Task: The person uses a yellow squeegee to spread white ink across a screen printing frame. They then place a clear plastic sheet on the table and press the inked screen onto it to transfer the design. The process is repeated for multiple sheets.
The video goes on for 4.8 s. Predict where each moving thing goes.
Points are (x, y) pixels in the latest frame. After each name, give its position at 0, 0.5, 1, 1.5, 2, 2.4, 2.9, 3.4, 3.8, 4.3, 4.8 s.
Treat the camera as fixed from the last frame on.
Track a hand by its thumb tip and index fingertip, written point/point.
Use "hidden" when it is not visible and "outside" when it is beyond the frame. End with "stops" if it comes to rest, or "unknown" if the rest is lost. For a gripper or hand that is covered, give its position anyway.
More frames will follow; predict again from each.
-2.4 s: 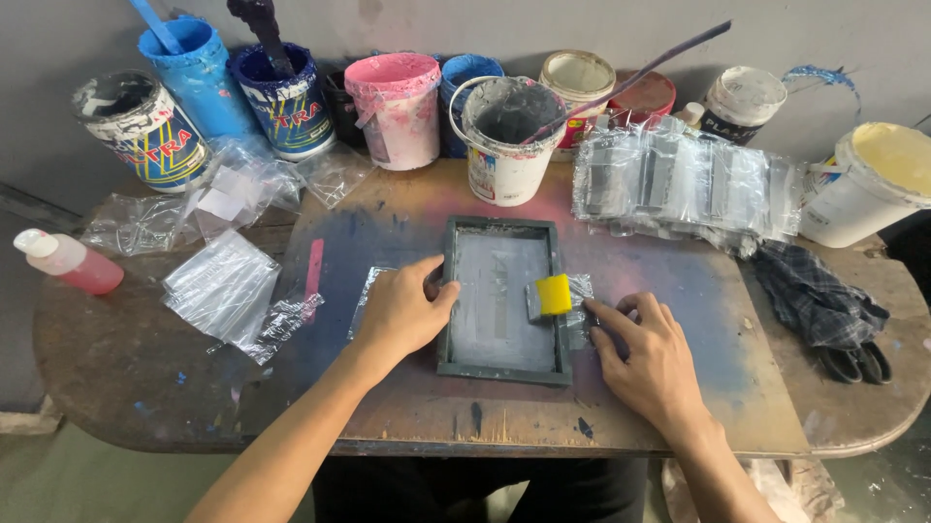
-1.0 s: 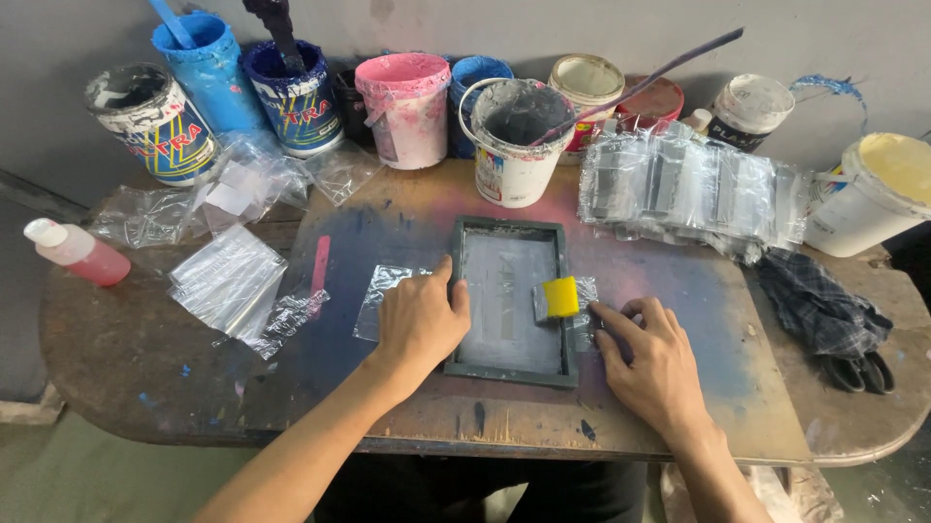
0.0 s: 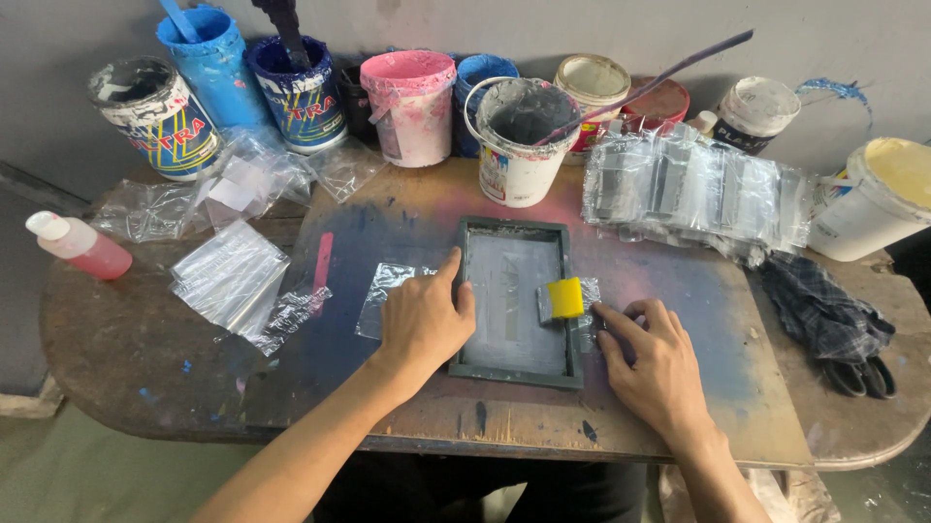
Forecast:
yellow squeegee: (563, 299) (563, 299) (560, 298) (510, 260) (500, 263) (479, 331) (484, 244) (468, 343) (485, 249) (485, 345) (483, 257)
right hand: (605, 335)/(599, 308) (605, 337)/(598, 304) (585, 297)/(595, 294) (529, 257)/(545, 260) (521, 269)/(517, 258) (502, 334)/(498, 330) (507, 249)/(499, 242) (501, 340)/(490, 350) (516, 246)/(502, 252) (533, 349)/(510, 346) (522, 262)/(503, 264)

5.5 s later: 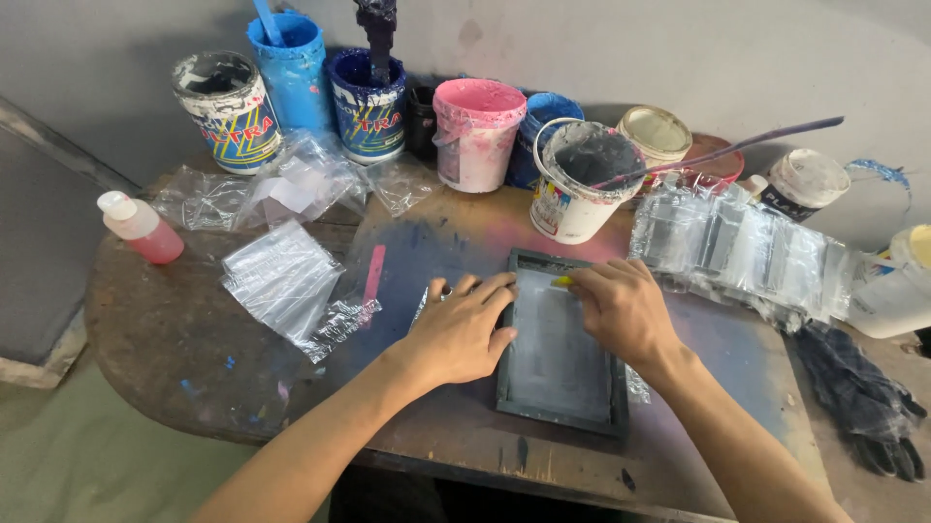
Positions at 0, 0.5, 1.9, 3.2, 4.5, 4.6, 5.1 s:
yellow squeegee: (564, 282) (553, 372) (546, 321) (573, 305) (546, 311) (543, 347) (569, 281)
right hand: (579, 281)/(570, 281) (576, 370)/(554, 379) (568, 320)/(554, 325) (586, 304)/(577, 303) (563, 314)/(554, 315) (571, 347)/(555, 352) (587, 281)/(574, 284)

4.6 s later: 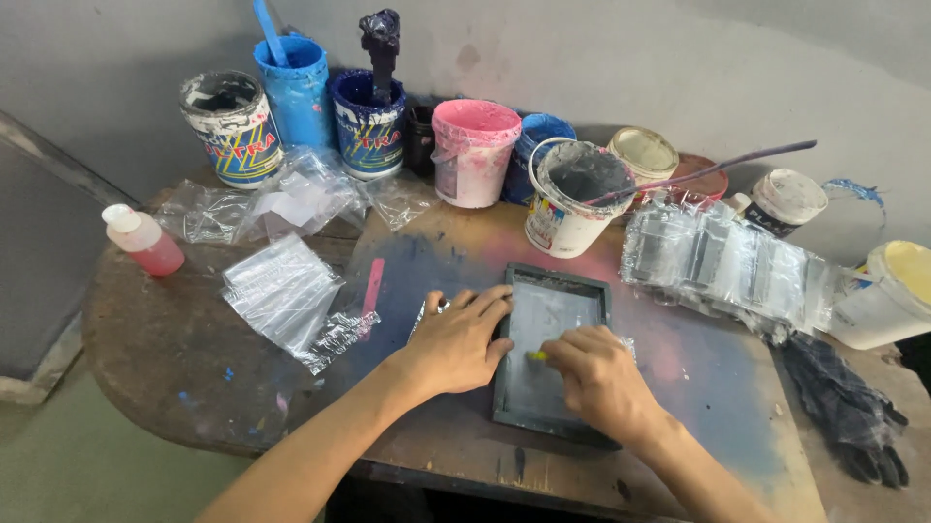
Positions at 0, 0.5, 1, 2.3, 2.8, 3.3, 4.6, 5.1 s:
yellow squeegee: (540, 356) (563, 292) (565, 386) (553, 293) (547, 396) (536, 314) (553, 395) (553, 297)
right hand: (567, 356)/(551, 361) (581, 292)/(569, 295) (589, 387)/(569, 389) (569, 300)/(555, 292) (585, 398)/(552, 398) (550, 310)/(536, 318) (583, 395)/(564, 407) (573, 299)/(555, 295)

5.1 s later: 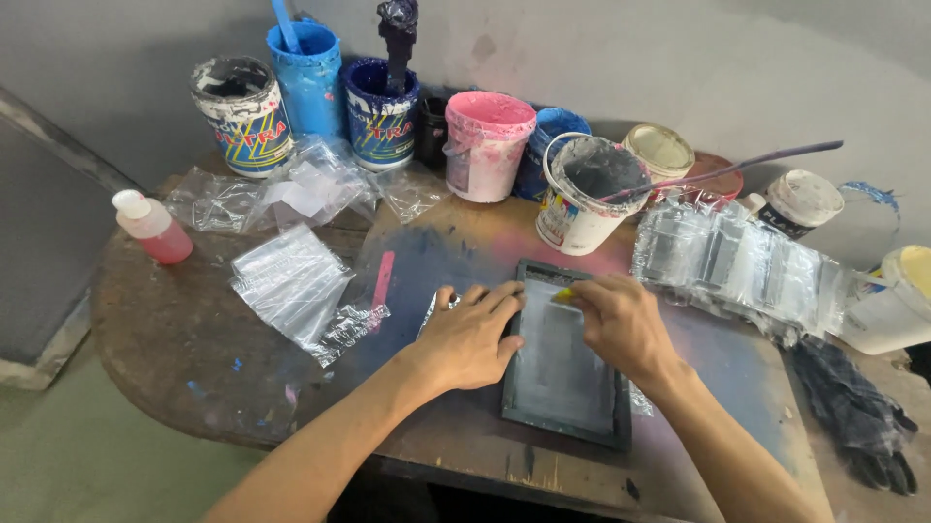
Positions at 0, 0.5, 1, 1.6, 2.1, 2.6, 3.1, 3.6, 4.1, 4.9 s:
dark screen printing frame: (567, 353) (567, 353) (567, 353) (567, 353) (568, 354) (570, 353) (572, 351) (573, 351) (568, 352) (507, 342)
yellow squeegee: (564, 295) (552, 401) (616, 348) (549, 343) stops
left hand: (517, 337)/(517, 303) (517, 339)/(514, 313) (516, 339)/(517, 308) (520, 331)/(513, 317) (536, 314)/(502, 317) (527, 310)/(505, 316) (529, 310)/(507, 316) (527, 309)/(506, 320) (522, 304)/(501, 318) (461, 293)/(439, 315)
right hand: (587, 297)/(568, 292) (579, 395)/(555, 405) (624, 346)/(631, 325) (660, 371)/(654, 348) (650, 384)/(640, 358) stops

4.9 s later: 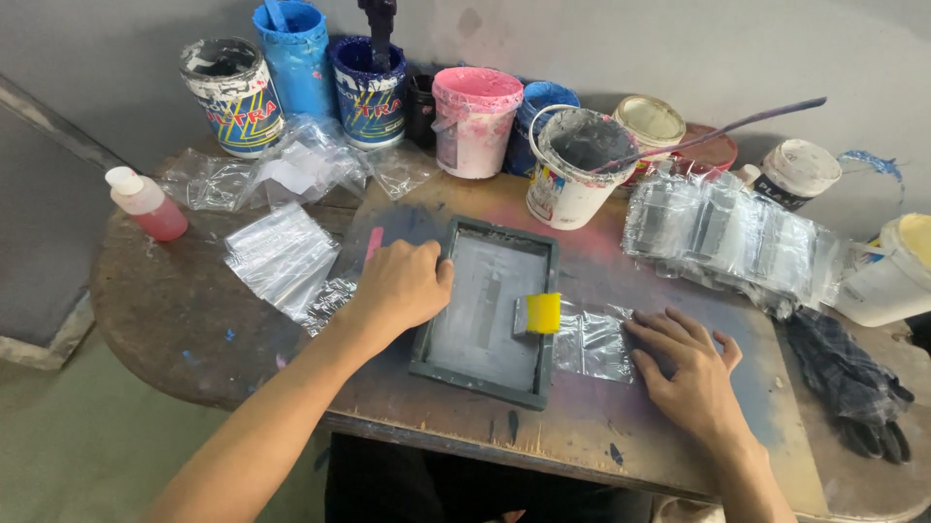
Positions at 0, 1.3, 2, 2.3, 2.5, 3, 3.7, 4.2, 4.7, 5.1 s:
yellow squeegee: (540, 314) (540, 314) (540, 314) (540, 314) (540, 314) (540, 314) (540, 314) (514, 291) (498, 274) (476, 346)
left hand: (444, 262)/(424, 284) (448, 263)/(429, 279) (443, 267)/(428, 284) (445, 268)/(428, 283) (443, 270)/(428, 284) (441, 274)/(426, 281) (436, 275)/(442, 250) (431, 275)/(440, 252) (428, 266)/(436, 250) (430, 267)/(436, 259)
right hand: (635, 354)/(624, 329) (636, 355)/(626, 327) (636, 355)/(626, 327) (636, 356)/(626, 328) (636, 355)/(626, 327) (636, 355)/(626, 328) (577, 309)/(585, 318) (516, 285)/(528, 286) (490, 281)/(490, 275) (473, 353)/(471, 352)

